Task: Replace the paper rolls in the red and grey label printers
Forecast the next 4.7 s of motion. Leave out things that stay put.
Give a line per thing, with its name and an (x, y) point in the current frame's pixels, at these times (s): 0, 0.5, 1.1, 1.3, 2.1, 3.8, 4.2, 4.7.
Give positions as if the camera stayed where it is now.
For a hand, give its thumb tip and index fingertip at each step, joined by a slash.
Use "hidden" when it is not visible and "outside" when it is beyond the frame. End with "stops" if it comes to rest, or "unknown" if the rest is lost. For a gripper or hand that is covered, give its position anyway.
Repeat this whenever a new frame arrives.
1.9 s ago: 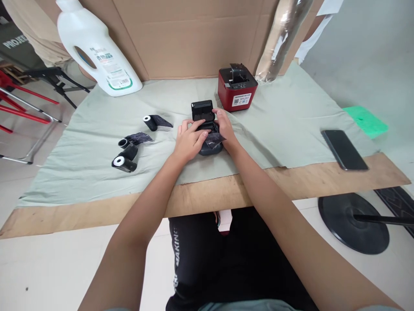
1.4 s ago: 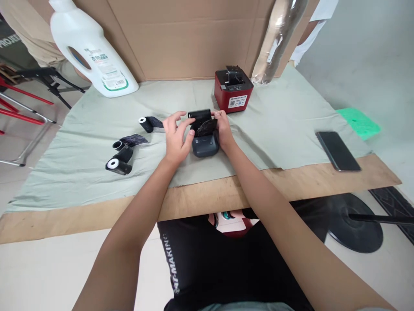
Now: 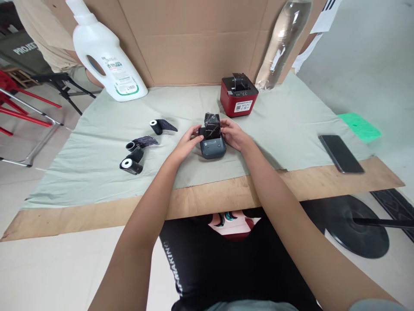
grey label printer: (212, 144) (212, 144) (212, 145) (213, 144) (238, 137) (283, 133) stops
red label printer: (238, 96) (238, 96) (238, 96) (238, 96) (238, 96) (219, 111) (214, 128) (215, 131)
left hand: (203, 137)/(203, 126) (204, 136)/(203, 126) (209, 140)/(205, 140) (209, 139)/(204, 139) (235, 157)/(236, 129) (195, 93)/(201, 84) (193, 116)/(198, 107) (193, 121)/(195, 110)
right hand: (218, 131)/(219, 123) (217, 133)/(217, 123) (218, 132)/(218, 123) (217, 132)/(217, 123) (253, 107)/(239, 114) (224, 131)/(233, 87) (216, 147)/(228, 109) (216, 151)/(227, 113)

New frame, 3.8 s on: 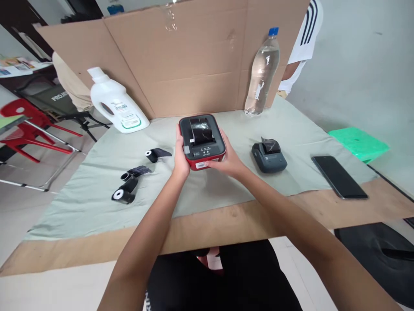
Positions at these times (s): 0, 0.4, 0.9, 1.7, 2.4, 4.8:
red label printer: (202, 143) (200, 157) (201, 159) stops
black paper roll with white core: hidden hidden hidden hidden (199, 149) (151, 158)
left hand: (178, 130)/(186, 120) (179, 149)/(186, 138) (180, 152)/(183, 141) (187, 163)/(180, 141) (188, 164)/(182, 150) (163, 149)/(158, 147)
right hand: (202, 164)/(212, 123) (198, 178)/(211, 140) (198, 181)/(211, 143) (213, 165)/(218, 143) (211, 165)/(221, 141) (212, 165)/(214, 143)

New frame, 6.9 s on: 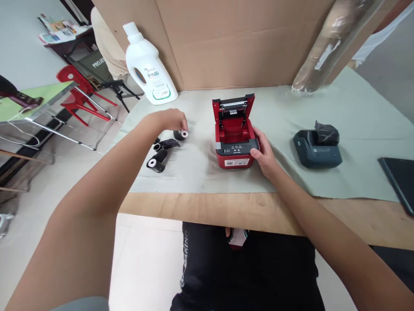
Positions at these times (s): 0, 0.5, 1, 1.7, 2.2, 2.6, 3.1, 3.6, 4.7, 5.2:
red label printer: (235, 141) (235, 141) (234, 140) (236, 141) (236, 142) (236, 140) (236, 142) (234, 143) (275, 98) (273, 98)
black paper roll with white core: (181, 134) (183, 143) (161, 117) (232, 136) (234, 137) (236, 139) hidden hidden hidden hidden
left hand: (181, 133)/(184, 132) (181, 145)/(182, 143) (179, 112)/(180, 106) (227, 135)/(231, 136) (234, 135)/(234, 135) (232, 150)/(239, 150) (224, 142)/(228, 135) (220, 136)/(220, 122) (264, 82)/(266, 76) (311, 170)/(305, 132)
right hand: (250, 149)/(249, 126) (250, 150)/(249, 126) (249, 150)/(249, 126) (247, 150)/(249, 126) (259, 128)/(255, 116) (250, 100)/(245, 105) (249, 136)/(251, 120) (249, 136)/(250, 123) (279, 108)/(278, 94) (355, 122)/(325, 130)

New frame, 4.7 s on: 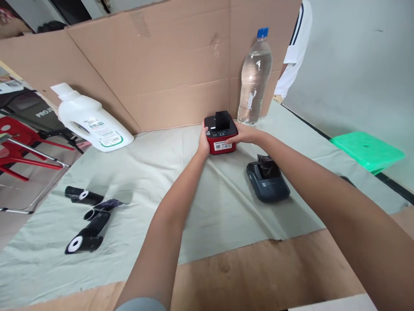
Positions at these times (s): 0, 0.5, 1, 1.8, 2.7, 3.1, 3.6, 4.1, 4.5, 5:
grey label printer: (267, 182) (270, 182) (184, 194) (182, 205) (180, 204) (179, 201) (175, 209) (179, 203) stops
thin black paper roll: hidden hidden hidden hidden (179, 187) (179, 187) (185, 188) (146, 169) (123, 176) (118, 177)
left hand: (207, 122)/(210, 116) (266, 205)/(253, 163) (194, 219)/(179, 167) (185, 232)/(178, 190) (173, 201)/(178, 177) (165, 183)/(176, 171) (182, 188)/(189, 185) (153, 179)/(149, 165) (129, 177)/(122, 176) (123, 173)/(119, 175)
right hand: (224, 145)/(221, 131) (285, 153)/(268, 160) (193, 179)/(187, 167) (184, 194)/(196, 175) (183, 194)/(198, 174) (186, 196)/(182, 195) (192, 194)/(182, 196) (199, 189)/(197, 178) stops

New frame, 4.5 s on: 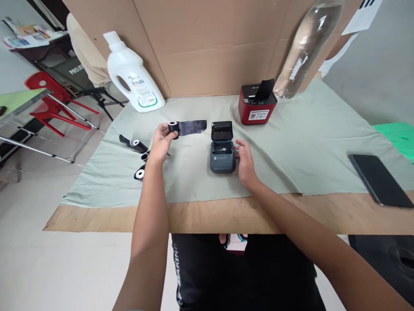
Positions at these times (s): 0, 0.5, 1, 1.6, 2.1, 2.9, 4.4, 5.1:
thin black paper roll: (173, 129) (167, 130) (157, 126) (157, 133) stops
black and white paper roll: (140, 174) (140, 174) (140, 174) (140, 174) (143, 174) (162, 166) (225, 140) (224, 146)
left hand: (177, 130)/(171, 129) (171, 127)/(167, 129) (161, 132)/(154, 127) (154, 130)/(149, 126) (151, 173)/(135, 171) (159, 153)/(158, 153) (233, 142)/(223, 137) (222, 155)/(227, 140)
right hand: (241, 145)/(234, 140) (241, 145)/(234, 141) (239, 144)/(233, 142) (239, 145)/(234, 143) (237, 145)/(232, 143) (236, 145)/(233, 143) (229, 149)/(232, 158) (230, 149)/(233, 138)

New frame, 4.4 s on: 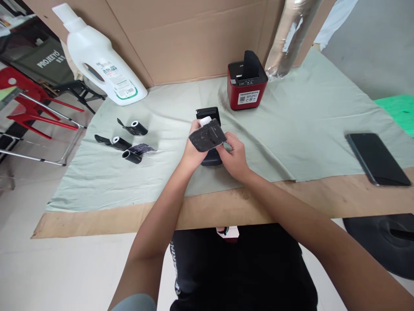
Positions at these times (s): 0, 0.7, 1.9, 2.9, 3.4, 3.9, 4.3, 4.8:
black and white paper roll: (207, 130) (206, 137) (190, 136) (199, 138) (201, 138) (201, 138) hidden hidden
left hand: (218, 131)/(208, 126) (209, 147)/(212, 129) (194, 137)/(202, 128) (205, 154)/(194, 161) (206, 161)/(200, 149) (198, 154)/(211, 151) (198, 157)/(211, 154) (200, 140)/(199, 134)
right hand: (215, 139)/(219, 148) (216, 139)/(219, 126) (199, 140)/(194, 139) (208, 136)/(208, 136) (212, 136)/(211, 135) (211, 117)/(208, 111) (211, 131)/(207, 132) (213, 141)/(206, 132)

